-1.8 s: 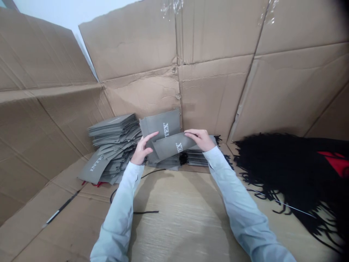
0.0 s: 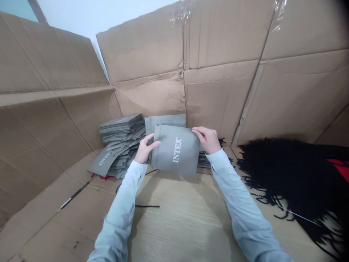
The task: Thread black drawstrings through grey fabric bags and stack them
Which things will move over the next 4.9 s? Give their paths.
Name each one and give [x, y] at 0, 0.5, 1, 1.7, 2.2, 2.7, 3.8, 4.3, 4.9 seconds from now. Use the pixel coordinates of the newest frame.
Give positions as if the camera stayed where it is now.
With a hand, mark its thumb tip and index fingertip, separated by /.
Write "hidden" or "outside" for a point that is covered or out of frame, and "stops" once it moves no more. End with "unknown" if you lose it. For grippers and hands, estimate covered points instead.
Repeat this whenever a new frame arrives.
bunch of grey fabric bags: [172, 144] [160, 156] [168, 201] stops
left hand: [156, 141]/[159, 134] [160, 182]/[168, 174] [172, 185]/[171, 184] [163, 149]/[171, 145] [170, 154]/[171, 152] [164, 152]/[173, 150] [168, 151]/[173, 144] [170, 155]/[173, 153] [167, 154]/[173, 153]
right hand: [194, 130]/[190, 131] [199, 130]/[197, 126] [173, 160]/[170, 152] [172, 155]/[172, 151] [174, 151]/[173, 153] [173, 158]/[172, 153] [173, 155]/[173, 154] [174, 153]/[174, 154] [176, 155]/[175, 153]

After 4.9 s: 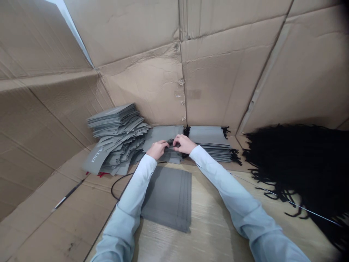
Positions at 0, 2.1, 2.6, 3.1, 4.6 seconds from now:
bunch of grey fabric bags: [167, 198] [165, 189] [162, 184] [159, 196] [166, 199]
black drawstring: [112, 189] [112, 189] [112, 189] [112, 189] [172, 150]
left hand: [164, 147]/[171, 146] [144, 185]/[145, 182] [147, 180]/[144, 181] [127, 218]/[130, 203] [79, 146]/[91, 140]

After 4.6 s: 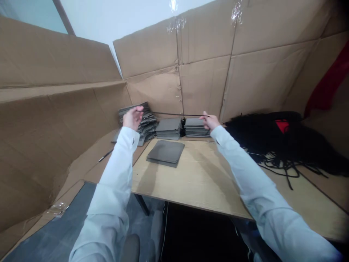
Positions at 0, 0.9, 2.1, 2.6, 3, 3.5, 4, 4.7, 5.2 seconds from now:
black drawstring: [174, 114] [218, 142] stops
bunch of grey fabric bags: hidden hidden [170, 121] [170, 121] [169, 121] [170, 120] [174, 120] [175, 108] [165, 106]
left hand: [136, 107]/[140, 106] [180, 130]/[177, 126] [173, 125]/[176, 123] [176, 123]/[175, 120] [171, 124]/[174, 124] [175, 121]/[174, 120] [160, 116]/[166, 115] [169, 118]/[166, 110] [160, 110]/[159, 109]

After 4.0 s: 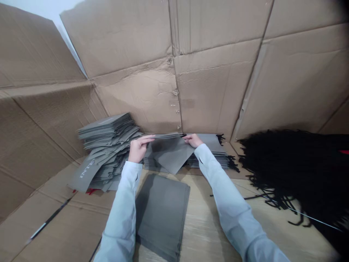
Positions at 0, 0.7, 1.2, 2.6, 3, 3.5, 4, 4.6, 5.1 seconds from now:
bunch of grey fabric bags: [168, 144] [169, 127] [153, 125] [150, 122] [146, 127] [148, 132] [152, 132] [158, 142] [154, 140]
left hand: [145, 142]/[156, 140] [160, 145]/[156, 131] [143, 135]/[142, 131] [137, 132]/[136, 127] [133, 135]/[129, 128] [140, 141]/[147, 132] [149, 143]/[154, 138] [159, 145]/[160, 142] [158, 141]/[159, 140]
right hand: [185, 142]/[182, 139] [178, 138]/[175, 132] [174, 130]/[175, 128] [167, 153]/[167, 138] [170, 157]/[172, 156] [157, 168]/[152, 164] [171, 152]/[175, 149] [178, 142]/[178, 138] [162, 150]/[158, 144]

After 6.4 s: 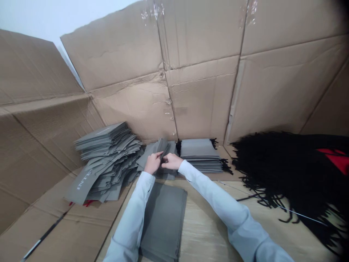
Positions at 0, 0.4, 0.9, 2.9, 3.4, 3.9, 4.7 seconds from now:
bunch of grey fabric bags: [155, 152] [154, 153] [152, 152] [158, 138] [128, 127] [117, 127] [158, 143]
left hand: [160, 156]/[163, 152] [161, 157]/[164, 153] [162, 152]/[163, 153] [150, 151]/[156, 141] [129, 140]/[128, 134] [121, 141]/[118, 134] [142, 145]/[145, 145]
right hand: [161, 165]/[164, 166] [164, 155]/[163, 156] [161, 158]/[156, 156] [183, 145]/[182, 146] [165, 151]/[169, 149] [171, 152]/[171, 147] [183, 136]/[173, 143]

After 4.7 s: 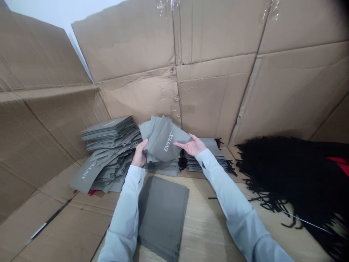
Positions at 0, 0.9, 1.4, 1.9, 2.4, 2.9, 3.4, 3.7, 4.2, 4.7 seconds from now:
bunch of grey fabric bags: [163, 139] [141, 128] [154, 135] [168, 146] [135, 123] [162, 136] [145, 128] [134, 125] [158, 134] [166, 135]
left hand: [148, 140]/[151, 140] [128, 135]/[126, 132] [142, 139]/[143, 133] [159, 144]/[157, 140] [132, 135]/[132, 129] [134, 135]/[151, 136] [137, 135]/[125, 124] [127, 135]/[125, 128] [133, 134]/[145, 131] [156, 141]/[146, 127]
right hand: [189, 134]/[178, 141] [163, 169]/[160, 158] [176, 137]/[172, 138] [186, 130]/[185, 124] [166, 165]/[164, 163] [185, 130]/[183, 133] [177, 138]/[175, 136] [166, 166]/[162, 161] [187, 131]/[185, 133] [182, 135]/[184, 129]

